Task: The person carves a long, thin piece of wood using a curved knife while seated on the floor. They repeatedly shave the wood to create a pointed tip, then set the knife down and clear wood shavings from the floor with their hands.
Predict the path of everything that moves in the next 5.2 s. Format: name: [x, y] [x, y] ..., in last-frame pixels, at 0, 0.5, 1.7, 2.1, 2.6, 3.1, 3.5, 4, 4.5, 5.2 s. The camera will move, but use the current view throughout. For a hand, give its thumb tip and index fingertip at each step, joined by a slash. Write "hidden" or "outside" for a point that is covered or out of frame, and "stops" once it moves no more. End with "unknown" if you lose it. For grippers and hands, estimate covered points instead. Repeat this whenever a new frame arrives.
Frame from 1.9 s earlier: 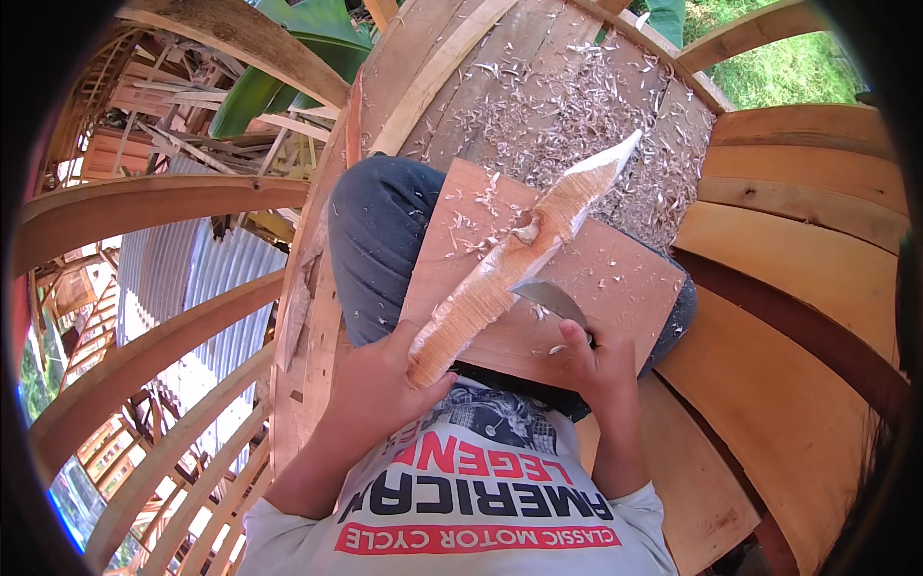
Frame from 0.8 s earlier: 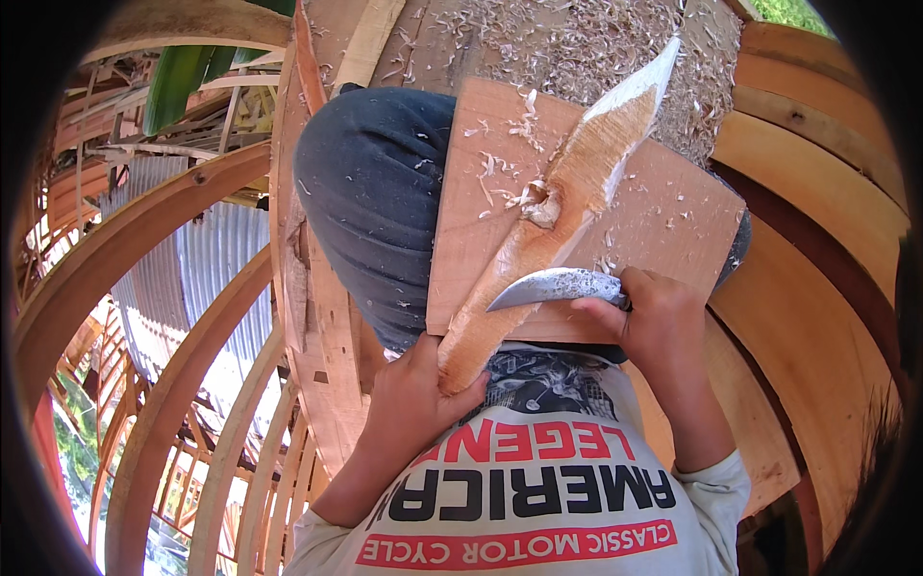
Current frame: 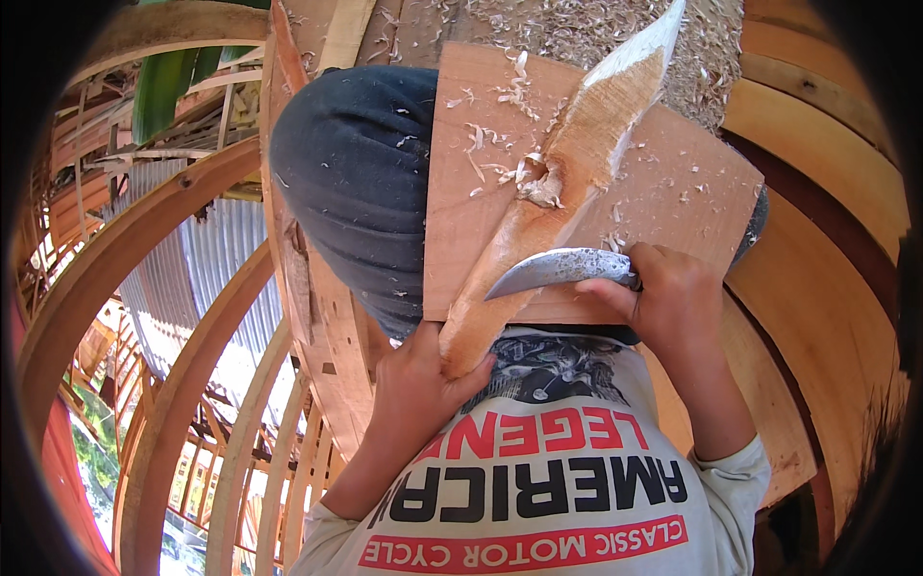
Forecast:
curved knife: [580, 265] [601, 245] [556, 299] [571, 290] [719, 195] [564, 296] [649, 209] [566, 297] [573, 275] [648, 202]
left hand: [491, 360]/[447, 327] [481, 362]/[446, 324] [484, 365]/[462, 325] [473, 363]/[456, 325] [481, 361]/[460, 325] [492, 355]/[467, 315] [493, 354]/[462, 330] [491, 354]/[466, 324] [485, 354]/[468, 313] [485, 353]/[466, 327]
right hand: [579, 287]/[637, 279] [607, 273]/[661, 273] [557, 325]/[617, 307] [569, 312]/[634, 298] [703, 217]/[726, 249] [563, 318]/[619, 304] [644, 230]/[695, 241] [563, 320]/[623, 303] [568, 297]/[632, 277] [646, 231]/[704, 247]

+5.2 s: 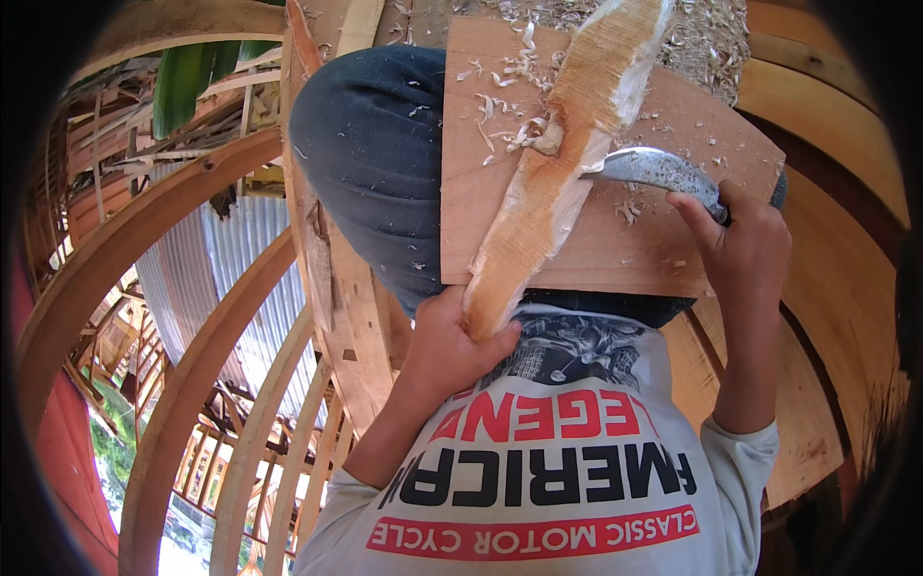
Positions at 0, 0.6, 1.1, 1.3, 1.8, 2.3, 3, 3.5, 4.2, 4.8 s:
long pointed piece of wood: [562, 158] [560, 160] [563, 160] [566, 151] [574, 141] [587, 127] [574, 158] [567, 157] [572, 167] [547, 137]
curved knife: [663, 171] [647, 167] [623, 182] [627, 174] [614, 178] [629, 159] [571, 258] [600, 218] [655, 149] [614, 191]
left hand: [505, 329]/[486, 303] [506, 332]/[486, 300] [510, 339]/[487, 309] [509, 338]/[488, 309] [508, 333]/[487, 309] [506, 339]/[484, 310] [524, 341]/[491, 317] [507, 351]/[483, 331] [520, 365]/[487, 349] [503, 370]/[479, 356]
right hand: [663, 198]/[722, 217] [644, 189]/[706, 196] [629, 208]/[697, 199] [622, 195]/[697, 190] [616, 212]/[683, 213] [623, 204]/[680, 214] [597, 252]/[666, 247] [611, 253]/[676, 251] [679, 192]/[730, 209] [639, 245]/[711, 251]

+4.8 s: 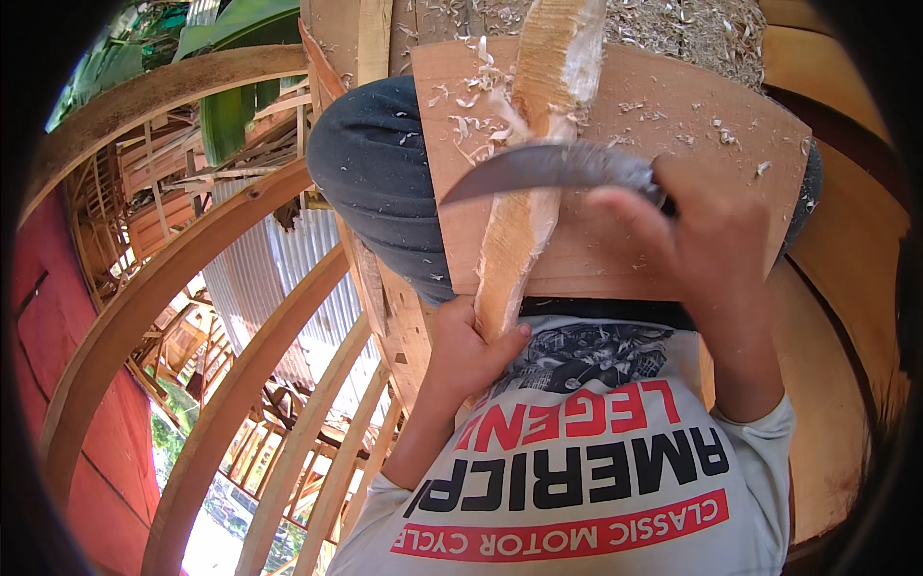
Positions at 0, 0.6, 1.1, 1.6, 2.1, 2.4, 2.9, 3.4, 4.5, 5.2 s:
long pointed piece of wood: [542, 135] [534, 152] [539, 158] [547, 157] [548, 154] [549, 148] [545, 142] [538, 152] [520, 125] [507, 133]
curved knife: [570, 167] [593, 254] [564, 276] [568, 286] [574, 269] [585, 250] [634, 142] [563, 251] [566, 157] [542, 186]
left hand: [524, 331]/[506, 322] [519, 339]/[502, 323] [520, 338]/[515, 303] [525, 342]/[517, 314] [528, 338]/[517, 305] [531, 333]/[516, 308] [530, 327]/[513, 321] [512, 341]/[502, 323] [497, 305]/[497, 304] [487, 293]/[505, 295]
right hand: [596, 205]/[670, 203] [613, 284]/[669, 277] [578, 300]/[642, 290] [583, 312]/[653, 300] [585, 294]/[653, 279] [596, 272]/[663, 243] [648, 179]/[713, 183] [578, 281]/[645, 256] [584, 179]/[652, 165] [554, 203]/[615, 169]

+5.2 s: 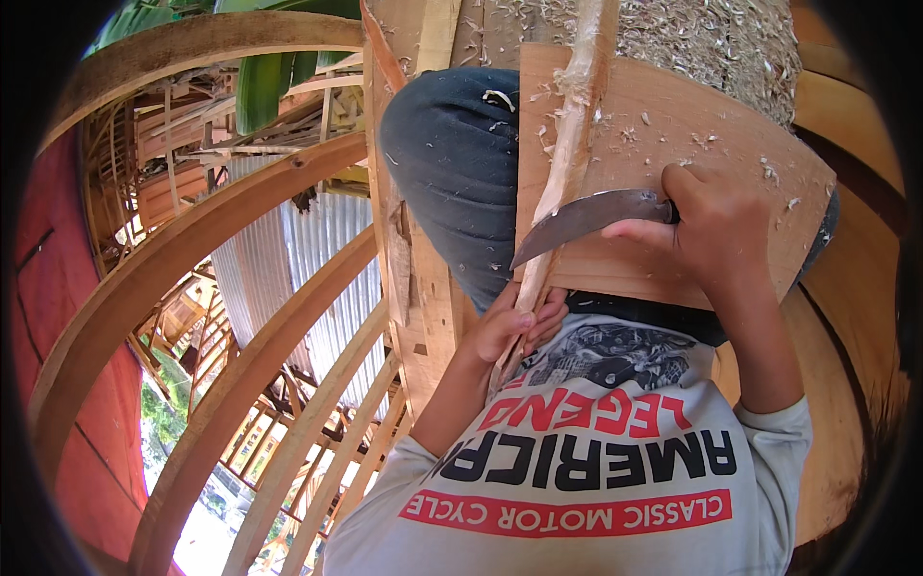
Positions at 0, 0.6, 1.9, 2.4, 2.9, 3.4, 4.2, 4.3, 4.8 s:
long pointed piece of wood: [571, 144] [602, 146] [669, 185] [651, 161] [607, 149] [725, 92] [851, 133] [849, 119] hidden
curved knife: [606, 209] [638, 124] [689, 259] [710, 176] [675, 211] [828, 178] [804, 206] [809, 199] [842, 209]
left hand: [530, 315]/[542, 317] [547, 287]/[555, 294] [596, 345]/[555, 330] [589, 315]/[564, 298] [551, 328]/[522, 302] [607, 293]/[570, 250] [729, 247]/[692, 198] [731, 244]/[684, 194] [744, 241]/[700, 152]
right hand: [615, 229]/[682, 204] [644, 145]/[705, 151] [688, 279]/[747, 262] [711, 205]/[756, 217] [681, 262]/[695, 262] [807, 241]/[797, 239] [835, 246]/[818, 240] [820, 258]/[807, 249] [819, 255]/[814, 251]

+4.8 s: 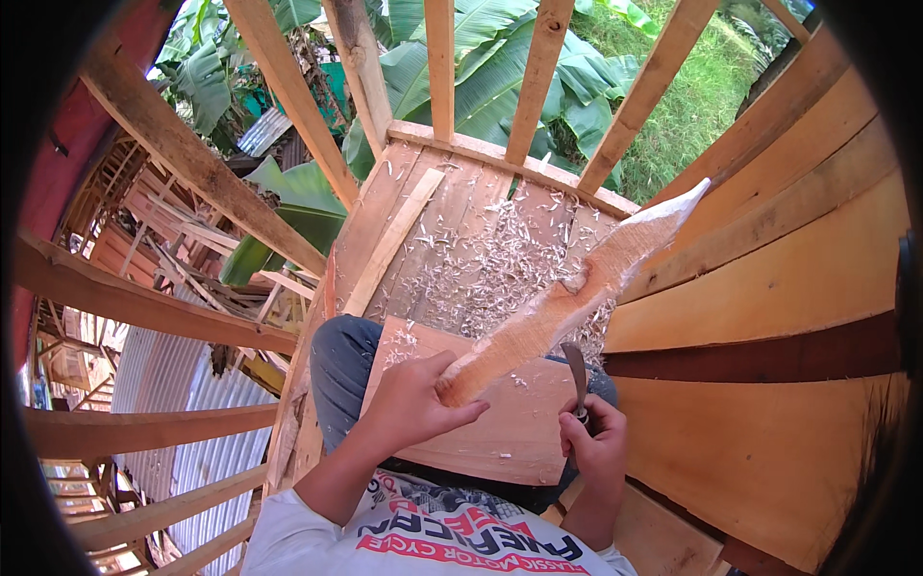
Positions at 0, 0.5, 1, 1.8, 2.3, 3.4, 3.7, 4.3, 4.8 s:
long pointed piece of wood: [574, 298] [504, 299] [496, 297] [534, 306] [532, 327] [494, 357] [499, 362] [505, 356] [502, 352]
curved knife: [580, 379] [562, 384] [544, 394] [526, 385] [523, 359] [496, 383] [511, 379] [515, 373] [518, 364]
left hand: [481, 409]/[461, 368] [456, 395]/[455, 401] [449, 419]/[470, 401] [457, 441]/[469, 418] [457, 460]/[456, 442] [419, 485]/[428, 471] [423, 488]/[429, 475] [418, 489]/[432, 471] [422, 484]/[435, 467]
right hand: [561, 413]/[562, 413] [549, 411]/[544, 419] [531, 412]/[524, 419] [524, 403]/[508, 419] [520, 378]/[552, 388] [491, 392]/[545, 394] [501, 389]/[555, 396] [507, 383]/[566, 389] [511, 374]/[570, 385]

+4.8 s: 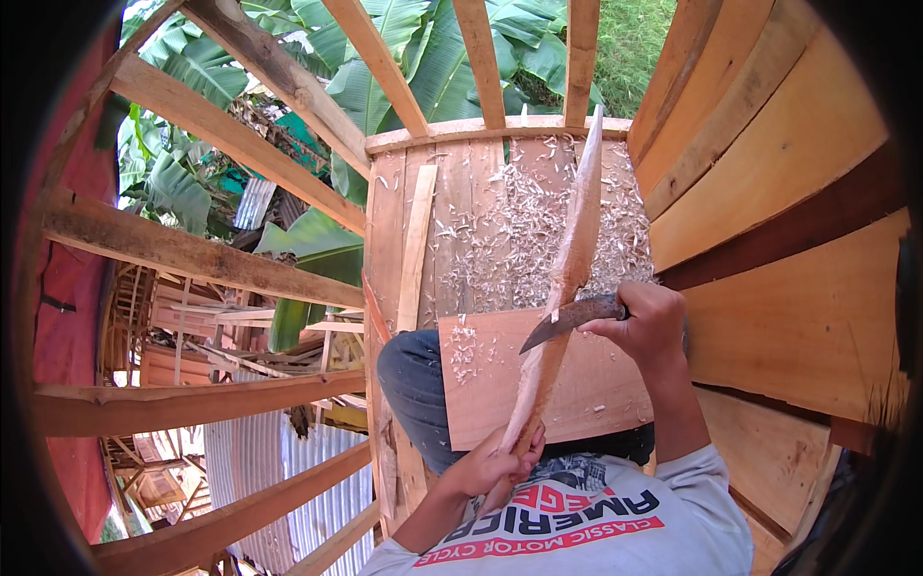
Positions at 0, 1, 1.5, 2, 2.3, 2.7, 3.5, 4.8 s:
long pointed piece of wood: [558, 310] [557, 307] [546, 310] [544, 320] [538, 305] [553, 315] [561, 311] [562, 319]
curved knife: [577, 315] [564, 325] [545, 336] [565, 310] [554, 327] [554, 339] [567, 334] [552, 357]
left hand: [527, 466]/[535, 444] [523, 466]/[529, 444] [502, 469]/[517, 442] [495, 474]/[513, 447] [494, 470]/[510, 445] [493, 472]/[513, 450] [499, 471]/[521, 449] [502, 470]/[524, 447]
right hand: [574, 328]/[634, 317] [565, 340]/[609, 331] [575, 396]/[572, 397] [581, 385]/[579, 395] [581, 389]/[579, 398] [585, 386]/[580, 394] [607, 370]/[601, 372] [590, 389]/[583, 393]

